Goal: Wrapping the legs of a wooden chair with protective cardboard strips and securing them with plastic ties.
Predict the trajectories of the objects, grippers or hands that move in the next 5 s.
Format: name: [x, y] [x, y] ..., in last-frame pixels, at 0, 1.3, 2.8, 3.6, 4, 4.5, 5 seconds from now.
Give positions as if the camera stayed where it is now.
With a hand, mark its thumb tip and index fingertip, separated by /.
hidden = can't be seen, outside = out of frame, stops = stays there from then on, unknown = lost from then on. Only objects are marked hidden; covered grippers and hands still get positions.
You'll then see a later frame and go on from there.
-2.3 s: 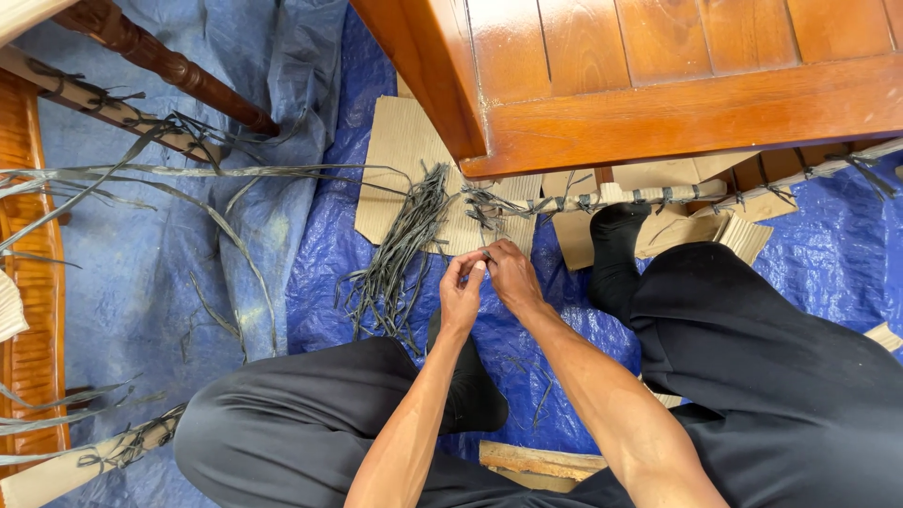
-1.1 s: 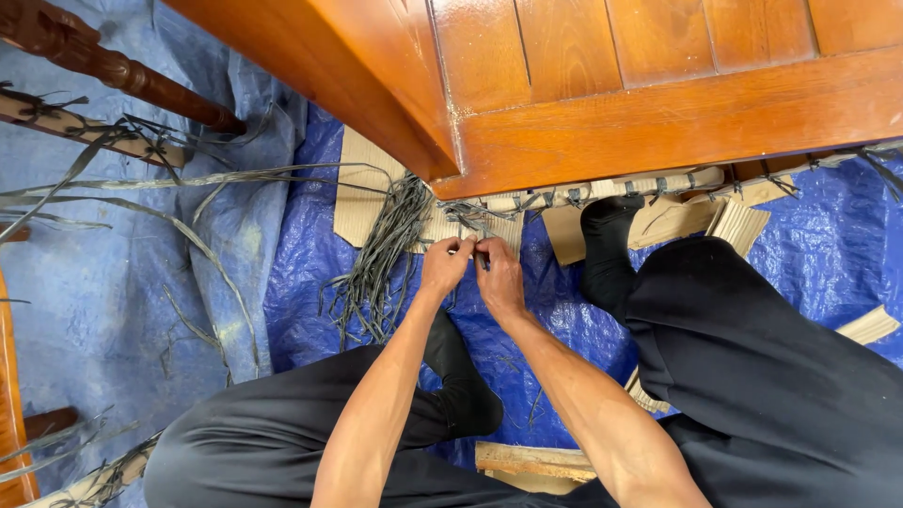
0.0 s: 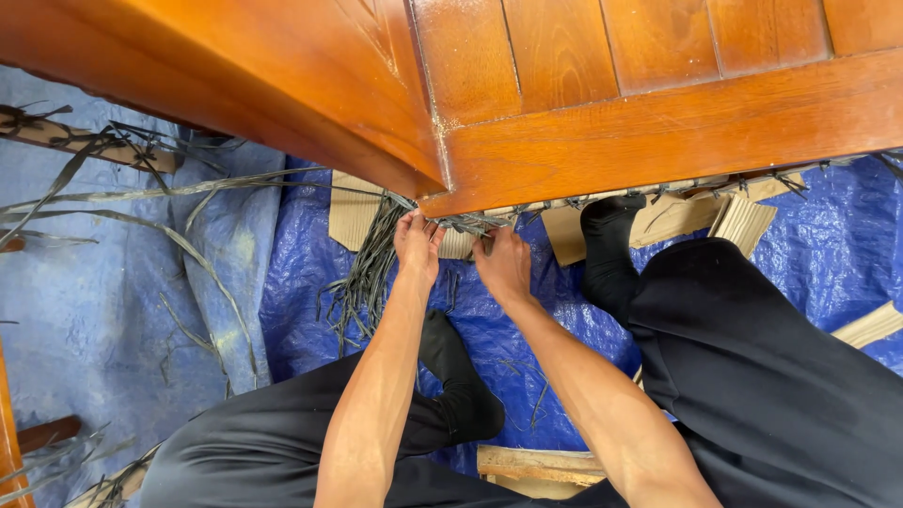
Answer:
left hand: [418, 210]/[420, 210] [455, 227]/[444, 228] [454, 232]/[447, 229] [458, 233]/[448, 233] [458, 234]/[449, 232] [457, 239]/[456, 233] [435, 227]/[429, 225]
right hand: [477, 240]/[492, 234] [485, 233]/[482, 235] [455, 250]/[448, 257] [471, 234]/[466, 239] [467, 237]/[464, 238] [469, 231]/[461, 238] [491, 231]/[482, 239]

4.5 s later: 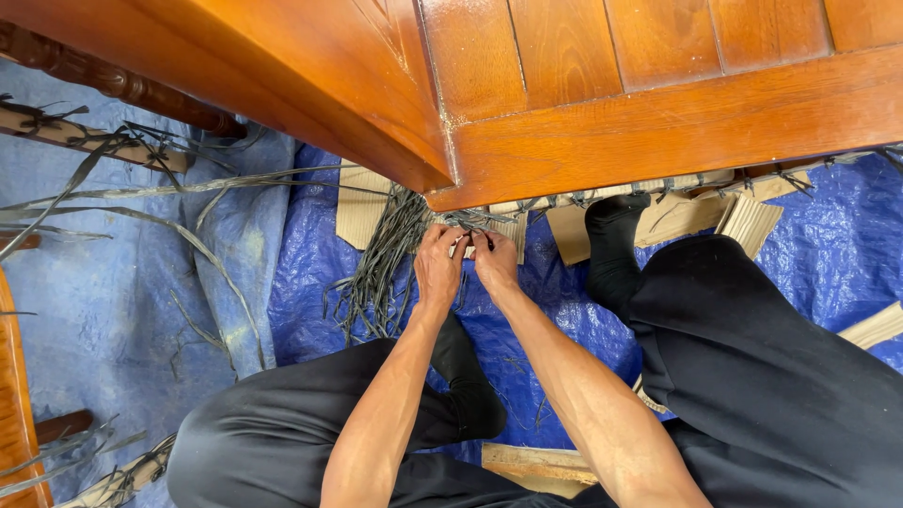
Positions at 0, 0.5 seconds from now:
left hand: [463, 238]/[462, 232] [442, 227]/[436, 224]
right hand: [475, 231]/[467, 238] [497, 231]/[488, 238]

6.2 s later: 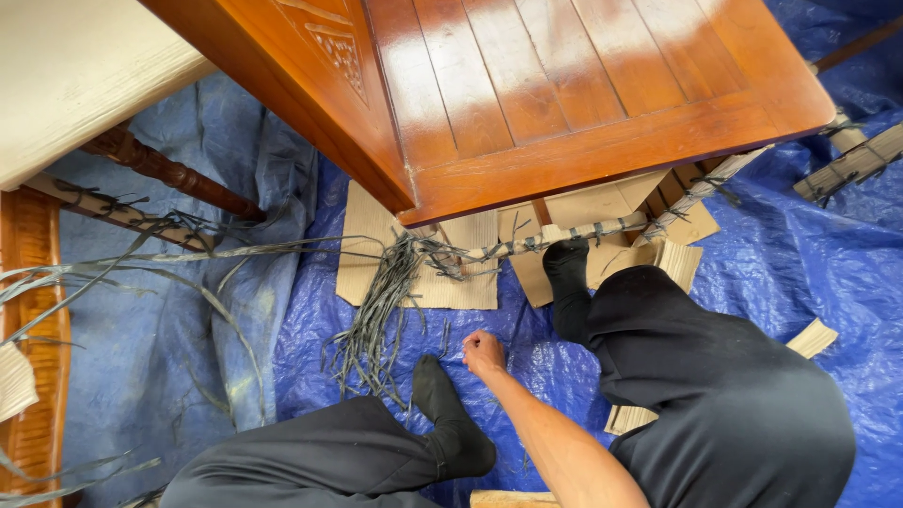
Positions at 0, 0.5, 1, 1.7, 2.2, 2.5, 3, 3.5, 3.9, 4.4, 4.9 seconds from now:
grey plastic tie: hidden hidden hidden hidden [392, 316] [392, 315] [393, 314] [393, 313] [394, 313] [399, 299] [404, 288]
right hand: [469, 339]/[465, 343] [482, 333]/[479, 335] [487, 339]/[485, 343] stops

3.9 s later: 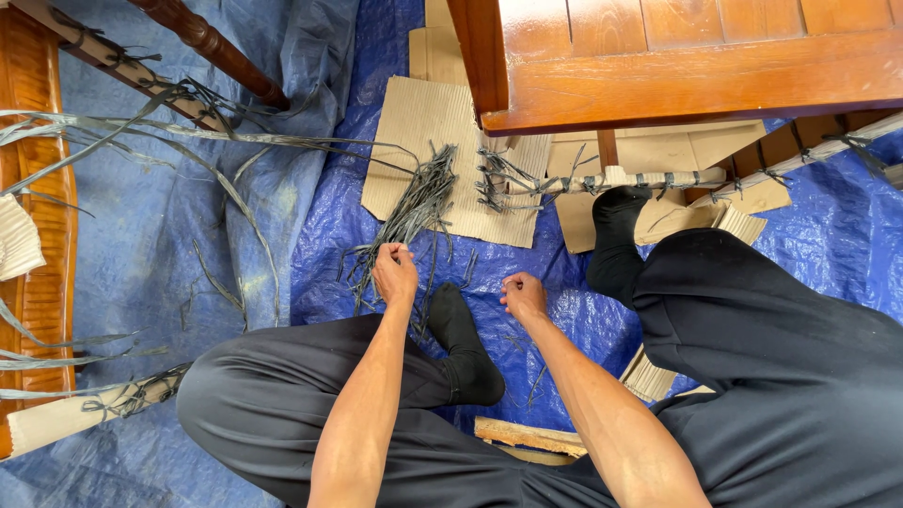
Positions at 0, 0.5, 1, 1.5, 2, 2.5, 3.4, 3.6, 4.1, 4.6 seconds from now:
grey plastic tie: [418, 237] [427, 223] [436, 211] [436, 210] [436, 211] [436, 212] [455, 226] [476, 226] [476, 214] [450, 188]
short grey plastic tie scrap: hidden hidden hidden hidden hidden hidden hidden hidden [485, 265] [481, 328]
left hand: [405, 245]/[402, 248] [422, 236]/[419, 231] [421, 229]/[423, 234] [419, 230]/[422, 235] [419, 230]/[421, 235] [419, 232]/[420, 235] [445, 251]/[446, 256] [475, 273]/[475, 279] [459, 273]/[461, 278] [398, 265]/[401, 271]

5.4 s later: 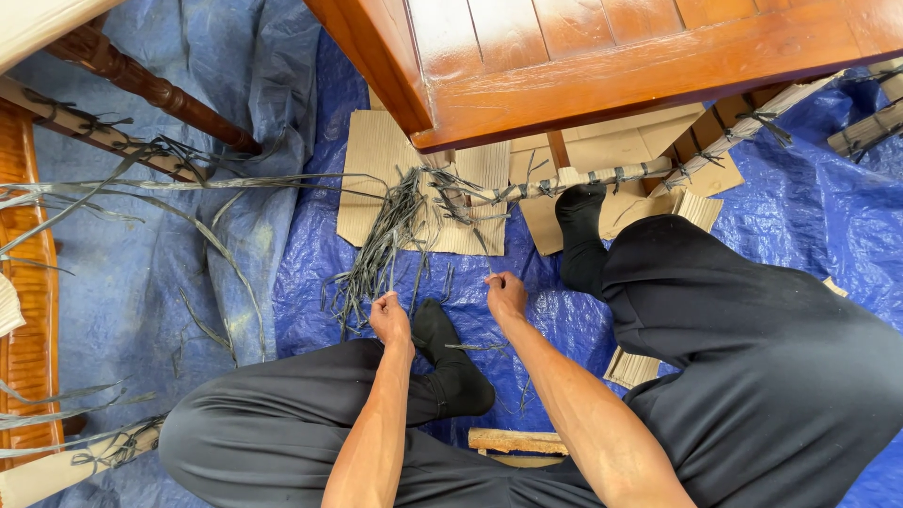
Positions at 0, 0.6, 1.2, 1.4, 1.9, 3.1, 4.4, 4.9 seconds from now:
grey plastic tie: [430, 209] [429, 209] [427, 208] [426, 208] [467, 211] [479, 240] [456, 235] [464, 223]
left hand: [391, 292]/[395, 297] [392, 292]/[395, 297] [392, 293]/[395, 298] [391, 292]/[394, 297] [416, 276]/[406, 265] [454, 240]/[451, 231] [472, 250]/[470, 254] [462, 228]/[460, 225]
right hand: [493, 275]/[489, 280] [494, 276]/[489, 281] [495, 276]/[489, 281] [494, 275]/[490, 280] [527, 251]/[523, 252] [500, 244]/[505, 238] [476, 248]/[464, 233] [475, 242]/[468, 234]

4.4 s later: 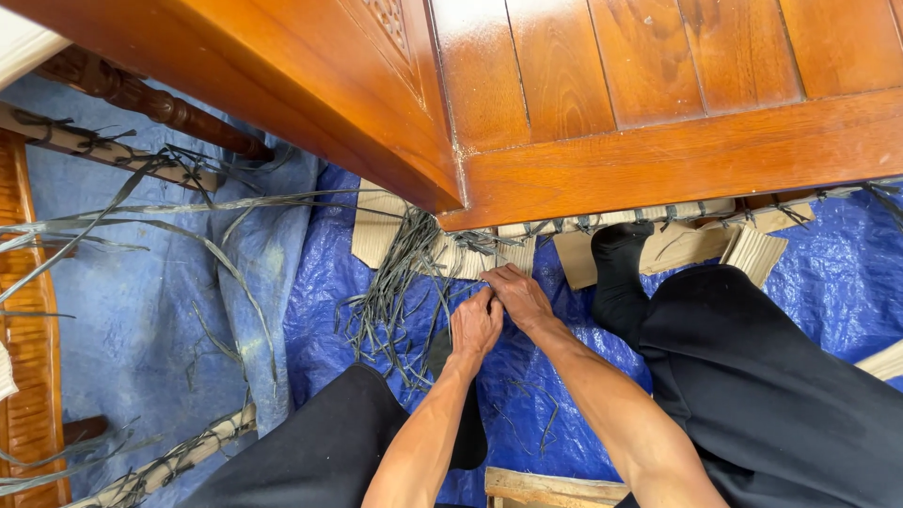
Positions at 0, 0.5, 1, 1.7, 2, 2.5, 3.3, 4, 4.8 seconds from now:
grey plastic tie: [477, 277] [486, 261] [495, 269] [498, 268] [497, 270] [491, 270] stops
left hand: [494, 296]/[492, 298] [484, 268]/[481, 263] [489, 268]/[487, 274] [450, 248]/[444, 247] [454, 240]/[439, 231] [475, 263]/[467, 257] [478, 264]/[474, 260] [479, 270]/[473, 268] [482, 272]/[483, 264]
right hand: [499, 290]/[485, 272] [498, 282]/[491, 273] [498, 274]/[502, 271] [536, 259]/[533, 261] [517, 268]/[525, 253] [503, 272]/[507, 267] [480, 280]/[476, 287] [491, 270]/[487, 274] [493, 264]/[494, 268]

